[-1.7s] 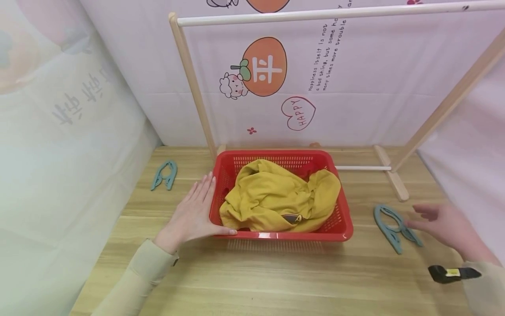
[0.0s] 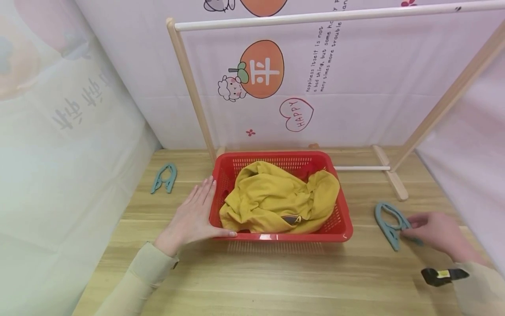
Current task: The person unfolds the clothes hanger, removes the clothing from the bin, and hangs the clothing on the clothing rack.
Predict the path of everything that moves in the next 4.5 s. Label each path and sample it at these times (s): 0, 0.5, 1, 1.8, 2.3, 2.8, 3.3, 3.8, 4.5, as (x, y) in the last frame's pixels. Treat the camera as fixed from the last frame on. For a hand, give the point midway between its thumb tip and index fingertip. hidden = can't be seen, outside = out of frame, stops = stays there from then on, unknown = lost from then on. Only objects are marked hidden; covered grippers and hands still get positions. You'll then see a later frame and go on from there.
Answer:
teal folding hanger: (392, 221) (389, 200) (369, 174) (310, 163) (294, 162) (287, 160) (283, 160) (278, 160) (287, 162)
right hand: (410, 227) (404, 205) (385, 180) (327, 168) (311, 167) (304, 166) stops

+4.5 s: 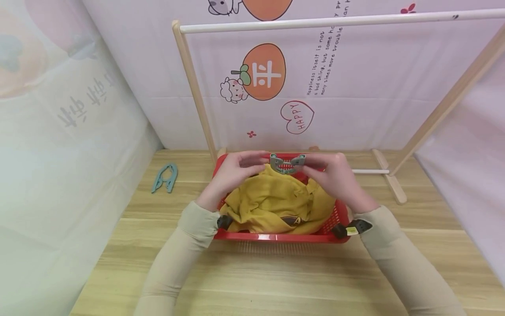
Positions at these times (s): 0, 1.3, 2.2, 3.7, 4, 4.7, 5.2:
teal folding hanger: (287, 163) (285, 172) (291, 133) (279, 137) (277, 133) (277, 127) (278, 127)
left hand: (272, 161) (266, 160) (255, 155) (241, 153) stops
right hand: (302, 166) (311, 162) (344, 137) (355, 146) (356, 144) (357, 138) (354, 142)

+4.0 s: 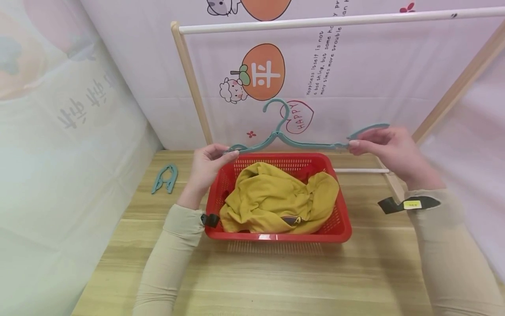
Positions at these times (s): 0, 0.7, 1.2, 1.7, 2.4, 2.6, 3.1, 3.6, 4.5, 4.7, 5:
teal folding hanger: (277, 133) (276, 127) (277, 127) (276, 128) (279, 131) (279, 131) (280, 135) (277, 141) (283, 133) (288, 128) (286, 134)
left hand: (240, 153) (242, 151) (242, 150) (241, 151) (242, 154) (243, 154) (246, 153) (253, 155) (233, 143) (226, 142) (224, 137)
right hand: (356, 143) (356, 138) (354, 142) (364, 137) (344, 141) (344, 146) (345, 150) (344, 154) (348, 150) (352, 148) (349, 153)

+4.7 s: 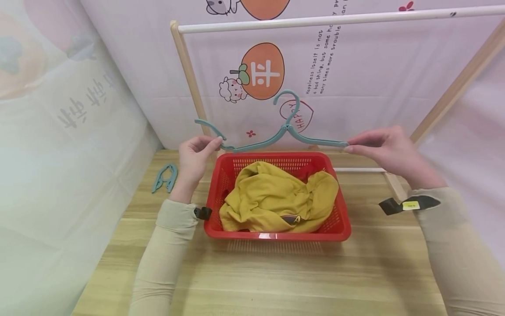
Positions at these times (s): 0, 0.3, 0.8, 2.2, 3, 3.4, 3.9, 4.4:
teal folding hanger: (287, 127) (285, 133) (288, 134) (323, 127) (345, 135) (380, 125) (385, 128) (381, 133)
left hand: (226, 142) (223, 136) (222, 137) (239, 144) (257, 144) (278, 157) (285, 178) (285, 179)
right hand: (351, 147) (348, 152) (353, 152) (349, 141) (351, 131) (386, 123) (393, 127) (389, 131)

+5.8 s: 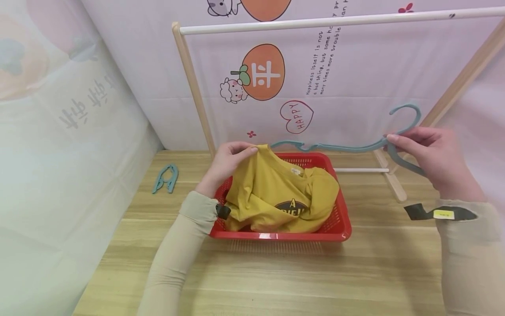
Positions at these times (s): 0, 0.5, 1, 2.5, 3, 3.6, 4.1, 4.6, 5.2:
teal folding hanger: (386, 140) (380, 143) (373, 143) (348, 148) (340, 150) (316, 156) (308, 155) (293, 147) (281, 138)
left hand: (262, 149) (264, 150) (269, 153) (283, 160) (285, 160) (295, 160) (301, 167) (289, 160) (277, 154)
right hand: (395, 140) (387, 142) (381, 141) (356, 145) (348, 146) (321, 155) (313, 153) (322, 147) (310, 158)

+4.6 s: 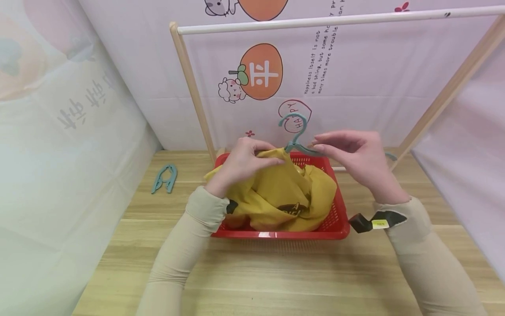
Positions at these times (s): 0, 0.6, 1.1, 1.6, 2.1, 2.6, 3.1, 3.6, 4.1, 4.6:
teal folding hanger: (291, 146) (279, 137) (274, 136) (259, 139) (257, 147) (257, 150) (258, 151) (263, 148) (265, 148) (270, 148)
left hand: (287, 159) (275, 153) (272, 154) (258, 156) (253, 164) (252, 166) (253, 166) (256, 163) (257, 162) (262, 162)
right hand: (320, 145) (309, 157) (316, 169) (337, 161) (361, 154) (363, 152) (360, 151) (352, 150) (342, 148) (325, 150)

